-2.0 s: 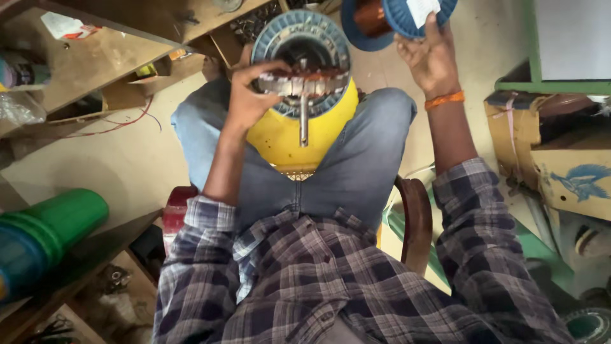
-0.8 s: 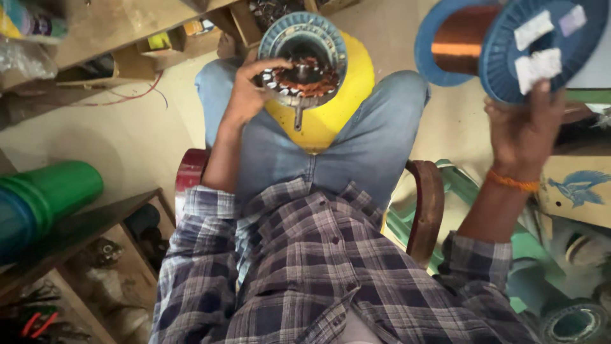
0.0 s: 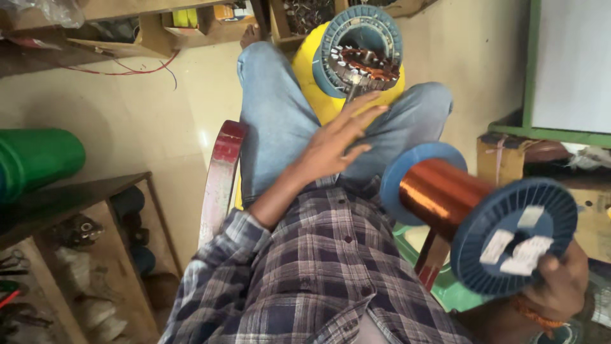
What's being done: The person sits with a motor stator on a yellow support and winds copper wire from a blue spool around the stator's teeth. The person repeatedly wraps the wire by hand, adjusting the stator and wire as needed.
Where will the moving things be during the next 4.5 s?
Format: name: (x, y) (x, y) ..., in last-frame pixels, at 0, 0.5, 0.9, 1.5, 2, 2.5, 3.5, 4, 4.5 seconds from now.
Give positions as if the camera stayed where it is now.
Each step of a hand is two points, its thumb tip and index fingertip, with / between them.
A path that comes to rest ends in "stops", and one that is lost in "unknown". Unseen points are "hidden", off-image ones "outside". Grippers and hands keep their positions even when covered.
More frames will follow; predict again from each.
blue spool of copper wire: (473, 215) (485, 264) (532, 285) (477, 304) outside outside (508, 130) (559, 80) (575, 69)
left hand: (367, 152)/(381, 111) (395, 164)/(420, 144) (432, 194)/(458, 185) (492, 108)/(491, 104) (364, 168)/(376, 161) (387, 137)/(391, 137) (373, 167)/(373, 153) (438, 167)/(461, 134) (560, 58)/(560, 37)
right hand: (554, 257)/(533, 241) (581, 334)/(561, 293) outside/(581, 311) (602, 343)/(568, 296) outside outside outside/(595, 123) outside outside

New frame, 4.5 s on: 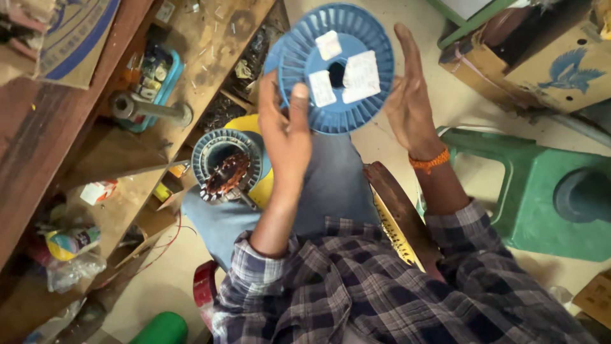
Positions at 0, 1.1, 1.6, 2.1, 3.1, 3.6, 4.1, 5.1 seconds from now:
blue spool of copper wire: (329, 70) (244, 78) (261, 46) (328, 53) (305, 69) (304, 72) (301, 96) (301, 96)
left hand: (300, 87)/(293, 71) (154, 118)/(171, 86) (171, 106)/(184, 83) (303, 34)/(305, 35) (305, 65)/(310, 64) (311, 58)/(310, 54) (371, 188)/(379, 170) (248, 223)/(242, 209)
right hand: (421, 78)/(399, 30) (478, 109)/(477, 115) (408, 159)/(405, 173) (350, 181)/(342, 198) (361, 189)/(357, 189) (373, 174)/(370, 176) (407, 159)/(402, 170) (335, 168)/(330, 159)

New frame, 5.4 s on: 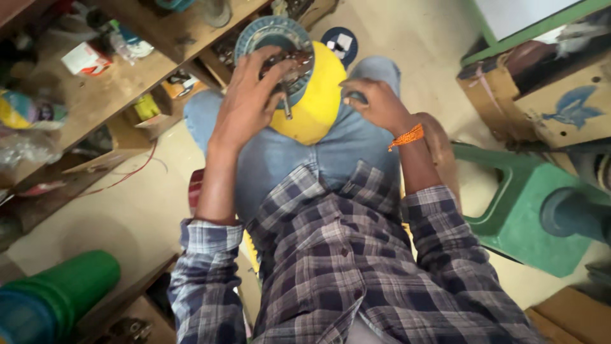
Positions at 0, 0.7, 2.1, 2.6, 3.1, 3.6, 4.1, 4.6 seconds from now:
motor stator with shaft: (286, 69) (285, 70) (272, 60) (272, 60) (272, 60) (276, 64) stops
left hand: (281, 98)/(292, 59) (271, 95)/(284, 68) (241, 303)/(232, 304) unknown
right hand: (346, 101)/(342, 85) (421, 131)/(418, 128) (538, 91)/(551, 71) (492, 117)/(505, 95) (315, 90)/(311, 76) (318, 109)/(307, 100) (293, 52)/(287, 46) (284, 41)/(283, 37)

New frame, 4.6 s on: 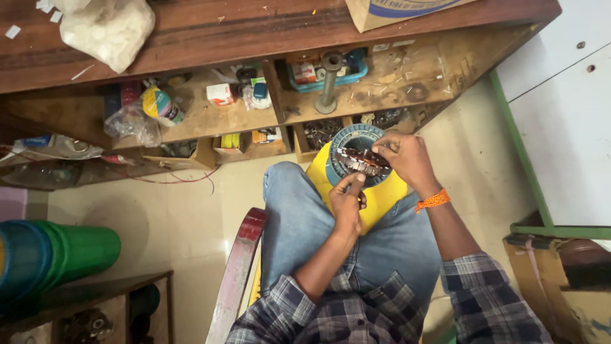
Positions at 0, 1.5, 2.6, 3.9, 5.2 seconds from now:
left hand: (363, 176)/(364, 174) (359, 191)/(366, 183) (375, 181)/(376, 156) (372, 178)/(376, 158) (368, 172)/(363, 173)
right hand: (376, 150)/(376, 147) (380, 197)/(381, 192) (386, 153)/(389, 149) (380, 194)/(380, 190) (379, 146)/(381, 142)

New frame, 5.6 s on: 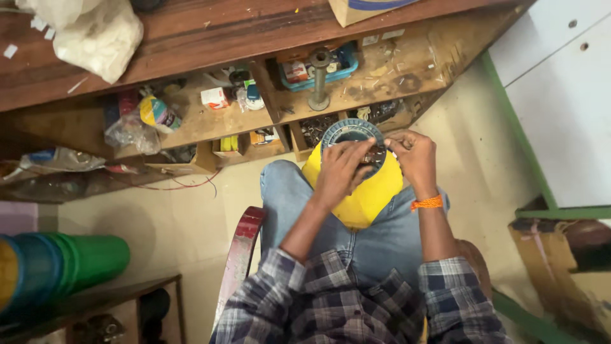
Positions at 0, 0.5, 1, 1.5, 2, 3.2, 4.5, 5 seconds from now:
left hand: (367, 169)/(370, 146) (360, 171)/(366, 149) (361, 168)/(367, 151) (353, 176)/(369, 167) (355, 168)/(353, 168) (365, 168)/(369, 143) (353, 178)/(366, 167) (361, 156)/(363, 138)
right hand: (387, 142)/(387, 142) (373, 169)/(374, 168) (374, 167)/(374, 166) (369, 177)/(370, 176) (373, 161)/(375, 158) (371, 171)/(373, 168) (383, 183)/(383, 180) (379, 179)/(377, 177)

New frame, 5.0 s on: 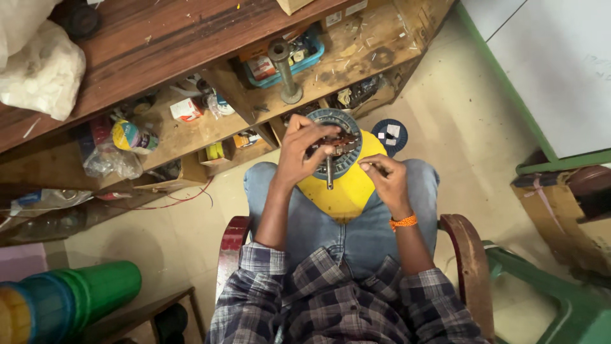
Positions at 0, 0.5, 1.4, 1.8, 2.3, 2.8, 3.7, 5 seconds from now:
left hand: (334, 148)/(333, 128) (335, 154)/(337, 130) (347, 172)/(355, 162) (348, 174)/(358, 165) (347, 161)/(347, 156) (348, 155)/(347, 157) (350, 159)/(343, 118) (345, 164)/(341, 159)
right hand: (362, 165)/(361, 163) (345, 163)/(342, 162) (373, 171)/(371, 166) (390, 177)/(386, 171) (361, 150)/(356, 144) (350, 128)/(349, 125) (365, 150)/(367, 148) (360, 155)/(361, 150)

